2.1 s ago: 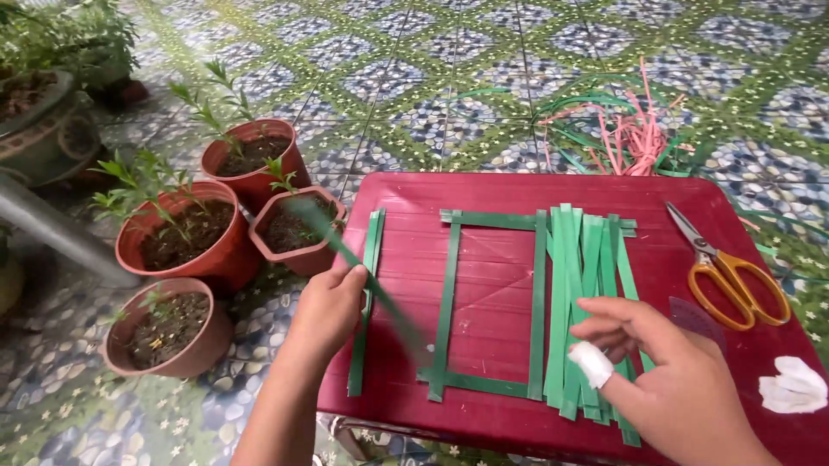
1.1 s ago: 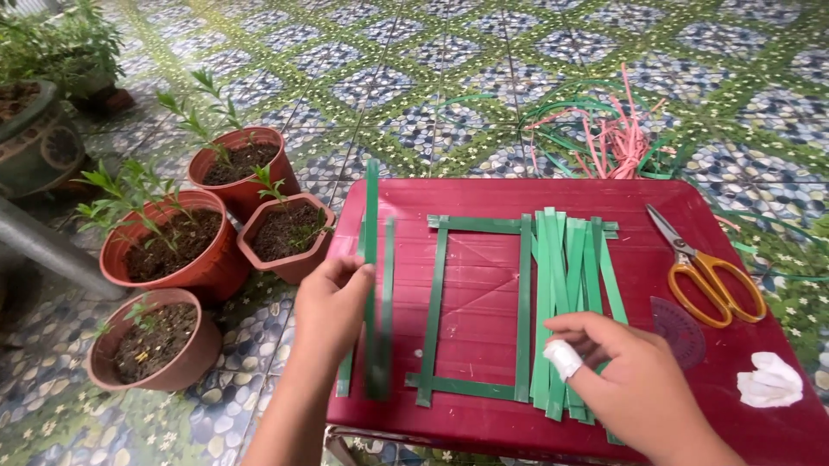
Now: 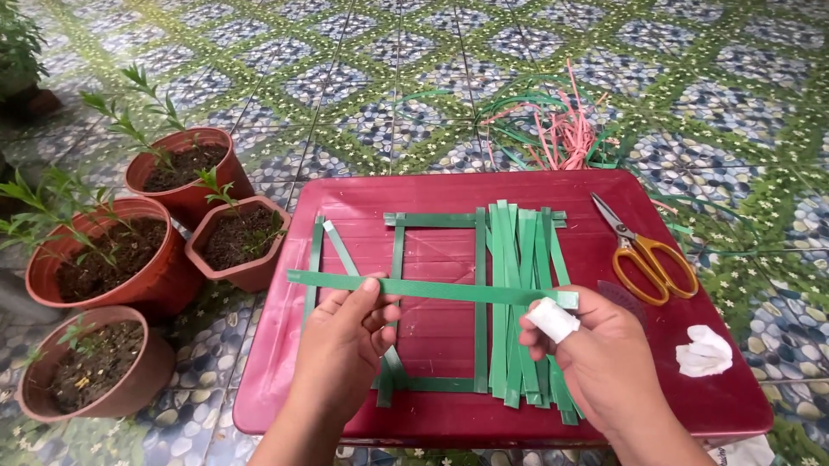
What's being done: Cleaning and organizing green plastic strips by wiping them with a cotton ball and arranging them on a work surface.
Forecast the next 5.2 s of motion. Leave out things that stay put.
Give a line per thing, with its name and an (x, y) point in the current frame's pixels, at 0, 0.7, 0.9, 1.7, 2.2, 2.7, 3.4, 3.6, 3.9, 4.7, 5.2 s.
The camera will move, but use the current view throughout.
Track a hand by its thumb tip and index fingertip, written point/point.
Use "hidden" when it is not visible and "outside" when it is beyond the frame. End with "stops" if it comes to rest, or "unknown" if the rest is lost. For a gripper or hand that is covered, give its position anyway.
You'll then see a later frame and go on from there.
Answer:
green plastic strip: (364, 295) (353, 304) (350, 299) (327, 299) stops
green plastic strip: (433, 290) (533, 281) (537, 282) (528, 286) (570, 308) (572, 309) (550, 302) (530, 292) (517, 290) (552, 296) (549, 284)
left hand: (373, 283)/(377, 287) (357, 326)/(342, 292) (339, 317)/(327, 307) (392, 324)/(408, 286) (451, 331)/(452, 321) (407, 325)/(431, 352) (415, 316)/(418, 334) (382, 299)/(383, 317) (392, 301)/(391, 299) (425, 321)/(427, 316) (418, 319)/(417, 312)
right hand: (532, 314)/(531, 309) (580, 282)/(575, 271) (581, 285)/(574, 270) (584, 288)/(580, 273) (527, 321)/(526, 327) (546, 315)/(539, 322) (557, 298)/(552, 315) (573, 291)/(569, 301) (570, 299)/(571, 294) (546, 308)/(535, 281) (509, 348)/(501, 338)

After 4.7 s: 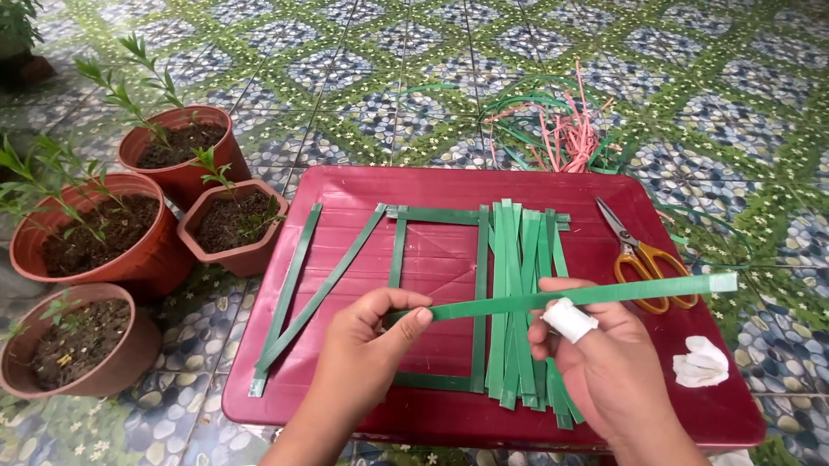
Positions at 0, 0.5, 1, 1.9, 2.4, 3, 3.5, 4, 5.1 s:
green plastic strip: (562, 298) (564, 285) (553, 336) (566, 340) (567, 350) (562, 344) (559, 347) (543, 350) (530, 348)
left hand: (428, 316)/(430, 311) (422, 314)/(421, 307) (450, 333)/(456, 330) (485, 362)/(483, 344) (481, 360)/(481, 342) (484, 365)/(479, 346) (485, 356)/(483, 344) (488, 359)/(483, 344) (476, 360)/(474, 355)
right hand: (551, 310)/(542, 281) (514, 348)/(505, 337) (495, 358)/(511, 297) (504, 357)/(494, 336) (503, 346)/(499, 332) (489, 358)/(495, 350) (494, 353)/(493, 340) (491, 358)/(492, 344) (480, 366)/(485, 343)

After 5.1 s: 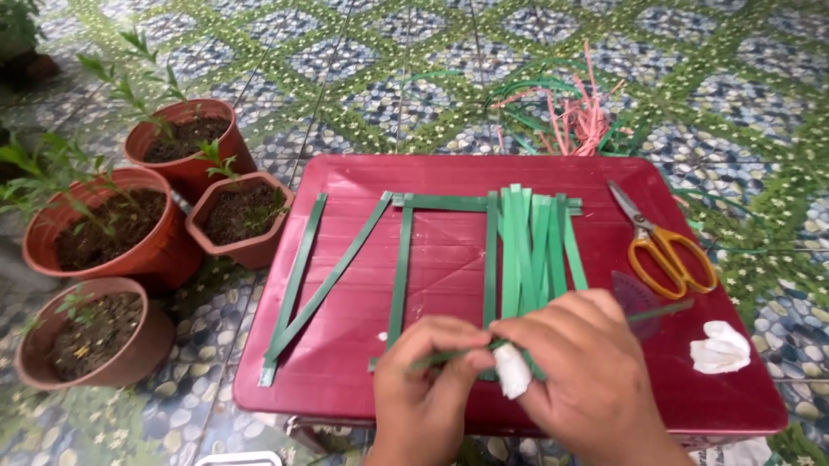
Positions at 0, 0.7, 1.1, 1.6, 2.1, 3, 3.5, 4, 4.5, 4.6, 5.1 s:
green plastic strip: (544, 337) (512, 333) (507, 334) (490, 339) (473, 338) (451, 352) (435, 349) (418, 317) (408, 352) (400, 353) (409, 357)
left hand: (487, 349)/(486, 344) (468, 332)/(470, 336) (483, 339)/(480, 337) (493, 344)/(494, 333) (471, 340)/(473, 337) (483, 341)/(476, 341) (489, 344)/(489, 336) (454, 321)/(458, 314) (485, 337)/(485, 336) stops
right hand: (491, 355)/(497, 331) (501, 339)/(495, 321) (496, 342)/(495, 334) (497, 344)/(504, 333) (493, 345)/(488, 333) (500, 335)/(498, 331) (501, 338)/(501, 336) (508, 337)/(506, 317) (500, 339)/(500, 331) (499, 340)/(496, 332) (506, 335)/(506, 332)

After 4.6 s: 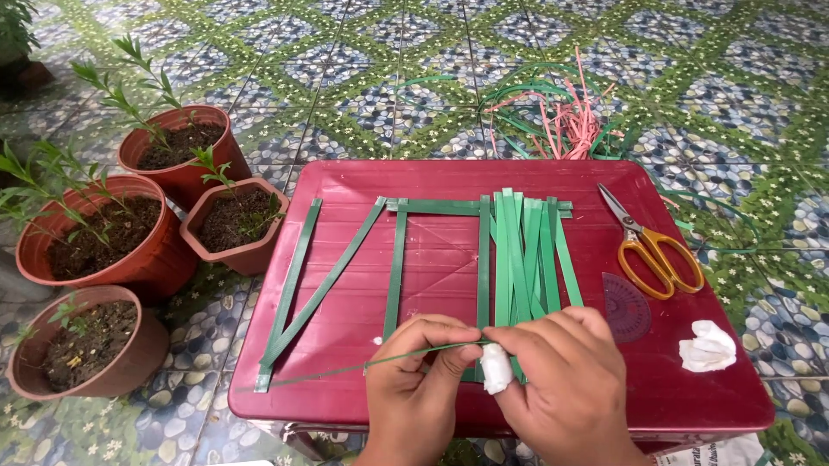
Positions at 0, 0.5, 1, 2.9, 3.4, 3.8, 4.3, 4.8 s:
green plastic strip: (394, 359) (403, 362) (396, 320) (452, 276) (419, 290) (367, 342) (380, 349) (370, 325)
left hand: (474, 341)/(477, 341) (477, 346)/(482, 339) (463, 327)/(468, 315) (437, 407)/(410, 348) (464, 301)/(468, 290) (483, 341)/(478, 329) (487, 343)/(483, 335) (465, 324)/(488, 333)
right hand: (490, 345)/(488, 336) (497, 339)/(497, 337) (509, 330)/(501, 317) (555, 321)/(540, 299) (535, 325)/(533, 298) (506, 340)/(502, 325) (501, 344)/(505, 332) (518, 348)/(497, 325)

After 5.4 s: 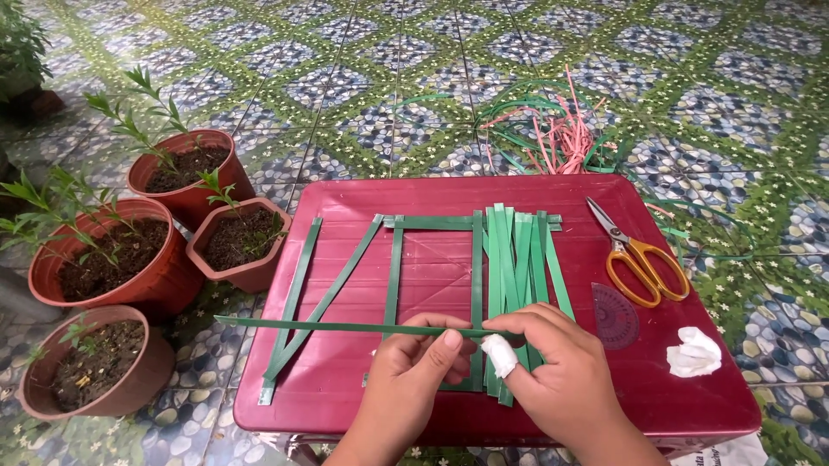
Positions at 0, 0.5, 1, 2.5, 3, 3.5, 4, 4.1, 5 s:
green plastic strip: (370, 328) (402, 273) (426, 243) (428, 281) (490, 278) (572, 299) (566, 338) (602, 337) (587, 352)
left hand: (457, 334)/(467, 334) (441, 404)/(443, 365) (387, 414)/(388, 386) (388, 286)/(393, 270) (389, 287)/(384, 271) (440, 317)/(440, 310) (460, 335)/(462, 331) (456, 334)/(460, 333) (451, 327)/(449, 329)
right hand: (501, 347)/(488, 328) (524, 328)/(514, 311) (546, 314)/(534, 302) (558, 304)/(550, 280) (572, 288)/(571, 254) (523, 315)/(518, 302) (493, 338)/(485, 333) (491, 338)/(482, 336) (483, 338)/(471, 338)

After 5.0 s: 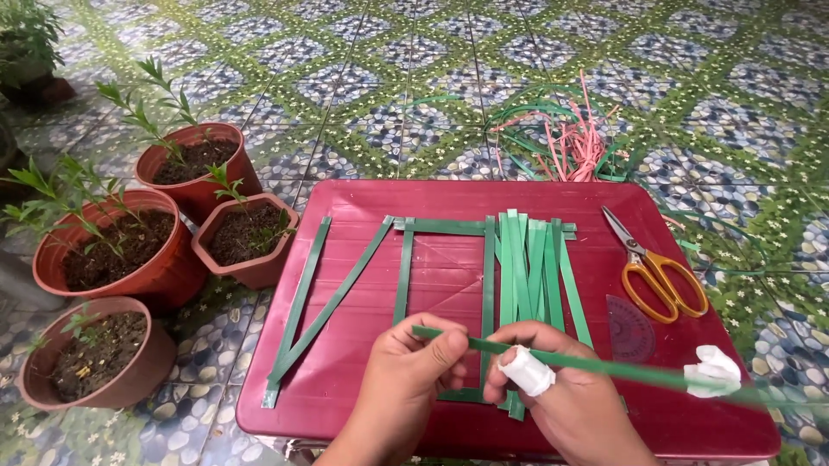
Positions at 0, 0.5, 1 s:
green plastic strip: (609, 369) (595, 342) (562, 311)
left hand: (464, 336)/(462, 338) (452, 328)/(458, 326) (448, 329)/(450, 298)
right hand: (498, 349)/(485, 348) (521, 347)/(522, 330) (498, 383)/(495, 390)

